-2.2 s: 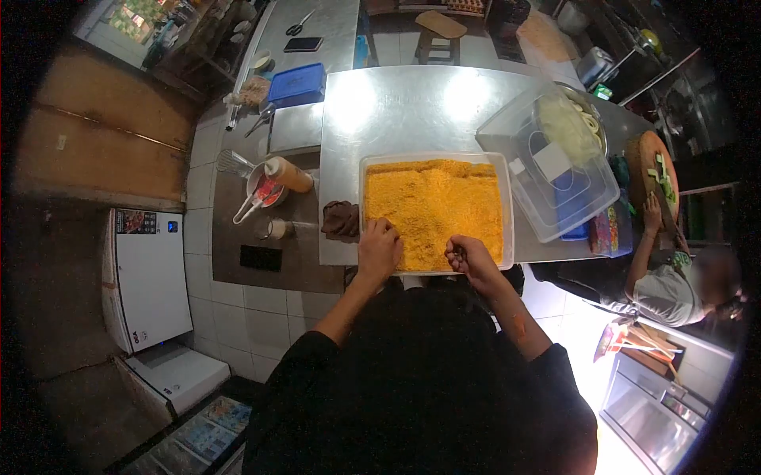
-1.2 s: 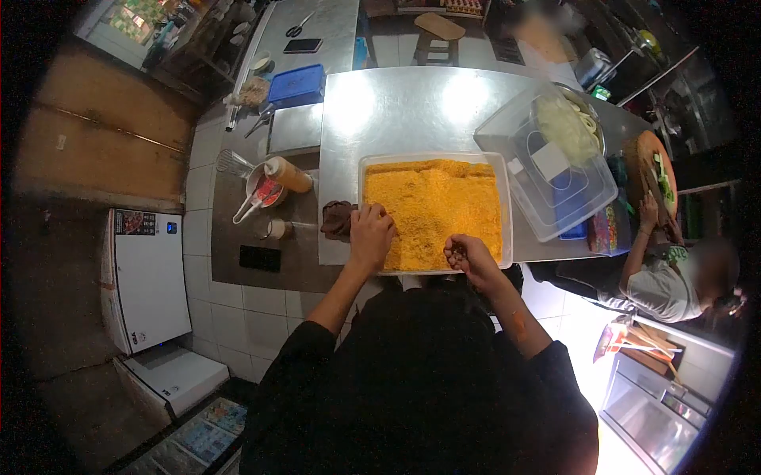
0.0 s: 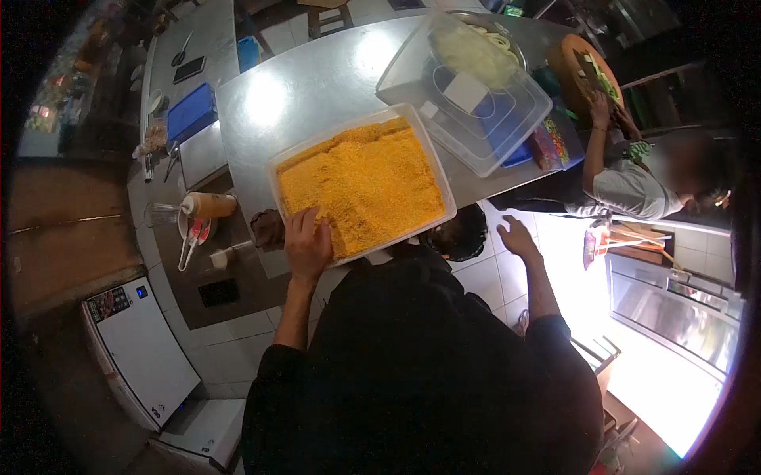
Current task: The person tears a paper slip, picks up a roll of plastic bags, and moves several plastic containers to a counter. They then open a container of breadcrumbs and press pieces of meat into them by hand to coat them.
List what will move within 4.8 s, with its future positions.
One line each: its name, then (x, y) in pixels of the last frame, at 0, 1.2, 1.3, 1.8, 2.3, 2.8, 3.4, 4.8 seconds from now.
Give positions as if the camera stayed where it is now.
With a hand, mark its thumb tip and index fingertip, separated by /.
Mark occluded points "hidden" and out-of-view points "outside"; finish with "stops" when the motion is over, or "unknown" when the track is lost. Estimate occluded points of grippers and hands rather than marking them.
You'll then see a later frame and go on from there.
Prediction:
left hand: (325, 217)/(317, 205) (316, 221)/(309, 218) (316, 222)/(310, 218) (345, 234)/(303, 184) (338, 220)/(323, 189) (334, 210)/(327, 194) (320, 182)/(322, 177) (345, 203)/(337, 178)
right hand: (499, 222)/(502, 217) (359, 208)/(353, 190) (360, 196)/(357, 182) (360, 196)/(332, 151) (355, 204)/(338, 183) (350, 195)/(343, 187) (367, 173)/(364, 173) (381, 160)/(373, 171)

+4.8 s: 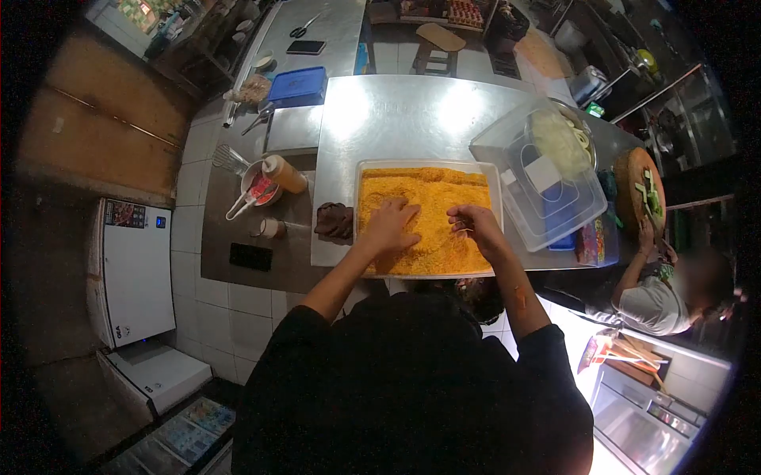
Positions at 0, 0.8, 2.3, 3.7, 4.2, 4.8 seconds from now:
left hand: (414, 228)/(416, 204) (391, 200)/(399, 191) (459, 233)/(462, 218) (384, 231)/(381, 217) (381, 237)/(381, 230) (372, 222)/(367, 206)
right hand: (461, 203)/(451, 211) (471, 217)/(461, 224) (467, 221)/(451, 226) (438, 201)/(440, 185) (389, 189)/(384, 176) (411, 204)/(408, 197)

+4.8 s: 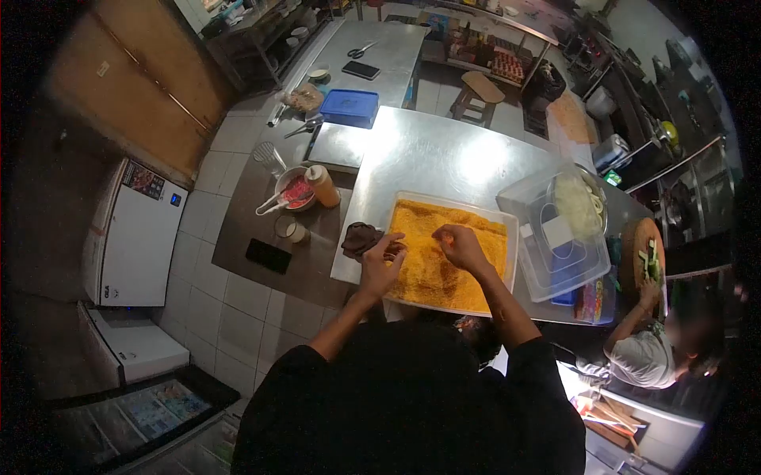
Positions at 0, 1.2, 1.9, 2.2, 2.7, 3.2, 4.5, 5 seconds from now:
left hand: (403, 248)/(401, 233) (391, 261)/(386, 260) (411, 259)/(404, 254) (416, 260)/(409, 252) (414, 252)/(405, 231) (400, 252)/(386, 230) (382, 249)/(375, 232) (382, 248)/(375, 233)
right hand: (438, 239)/(436, 232) (421, 252)/(427, 251) (423, 248)/(423, 246) (427, 248)/(426, 251) (479, 263)/(466, 277) (523, 332)/(518, 337) (416, 272)/(417, 256) (429, 283)/(417, 249)

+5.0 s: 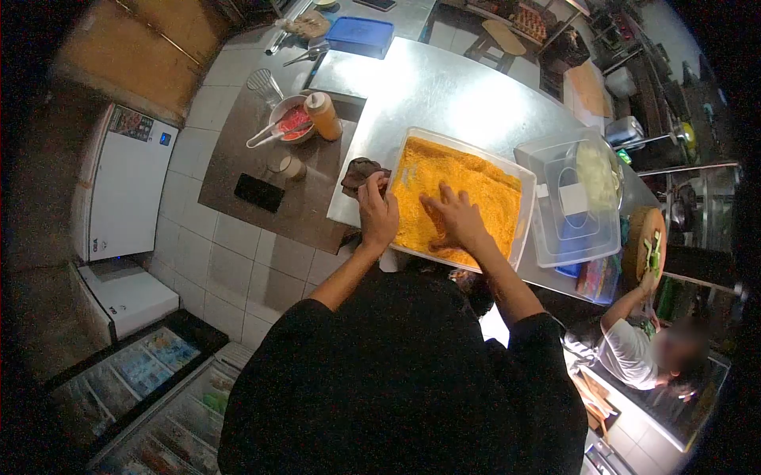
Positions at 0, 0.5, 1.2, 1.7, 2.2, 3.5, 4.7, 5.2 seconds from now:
right hand: (436, 232)/(428, 193) (452, 220)/(454, 200) (483, 198)/(477, 189) (473, 197)/(473, 187) (449, 227)/(450, 224) (403, 152)/(413, 144) (512, 313)/(510, 308) (480, 239)/(488, 219)

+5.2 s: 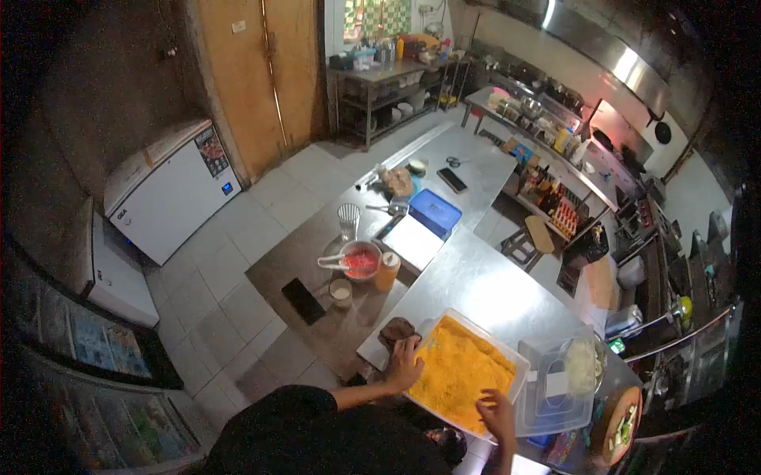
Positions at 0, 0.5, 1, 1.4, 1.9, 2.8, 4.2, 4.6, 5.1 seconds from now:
left hand: (419, 356)/(418, 336) (420, 352)/(419, 335) (421, 354)/(420, 337) (422, 347)/(420, 335) (423, 344)/(419, 336) (424, 344)/(420, 337) (427, 381)/(426, 373) (429, 379)/(426, 375) (457, 394)/(460, 387)
right hand: (474, 403)/(485, 390) (430, 385)/(435, 368) (468, 365)/(472, 369) (433, 373)/(433, 361) (444, 374)/(441, 366) (437, 380)/(433, 374) (460, 372)/(458, 373) (465, 381)/(460, 383) (456, 381)/(447, 385)

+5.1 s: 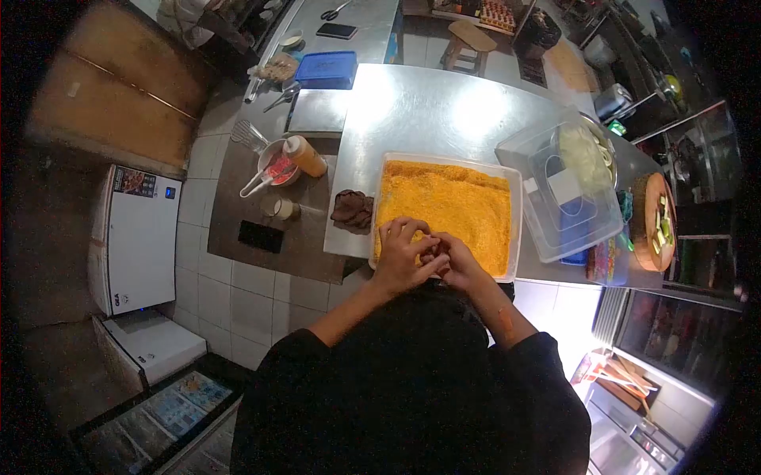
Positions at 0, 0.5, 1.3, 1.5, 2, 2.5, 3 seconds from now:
left hand: (437, 250)/(435, 240) (408, 214)/(407, 207) (446, 233)/(445, 225) (430, 229)/(428, 222) (413, 219)/(411, 213) (413, 217)/(410, 214) (437, 224)/(433, 218)
right hand: (436, 230)/(427, 240) (468, 232)/(462, 245) (461, 226)/(448, 232) (479, 229)/(472, 240) (483, 240)/(475, 253) (540, 296)/(532, 303) (535, 271)/(526, 272)

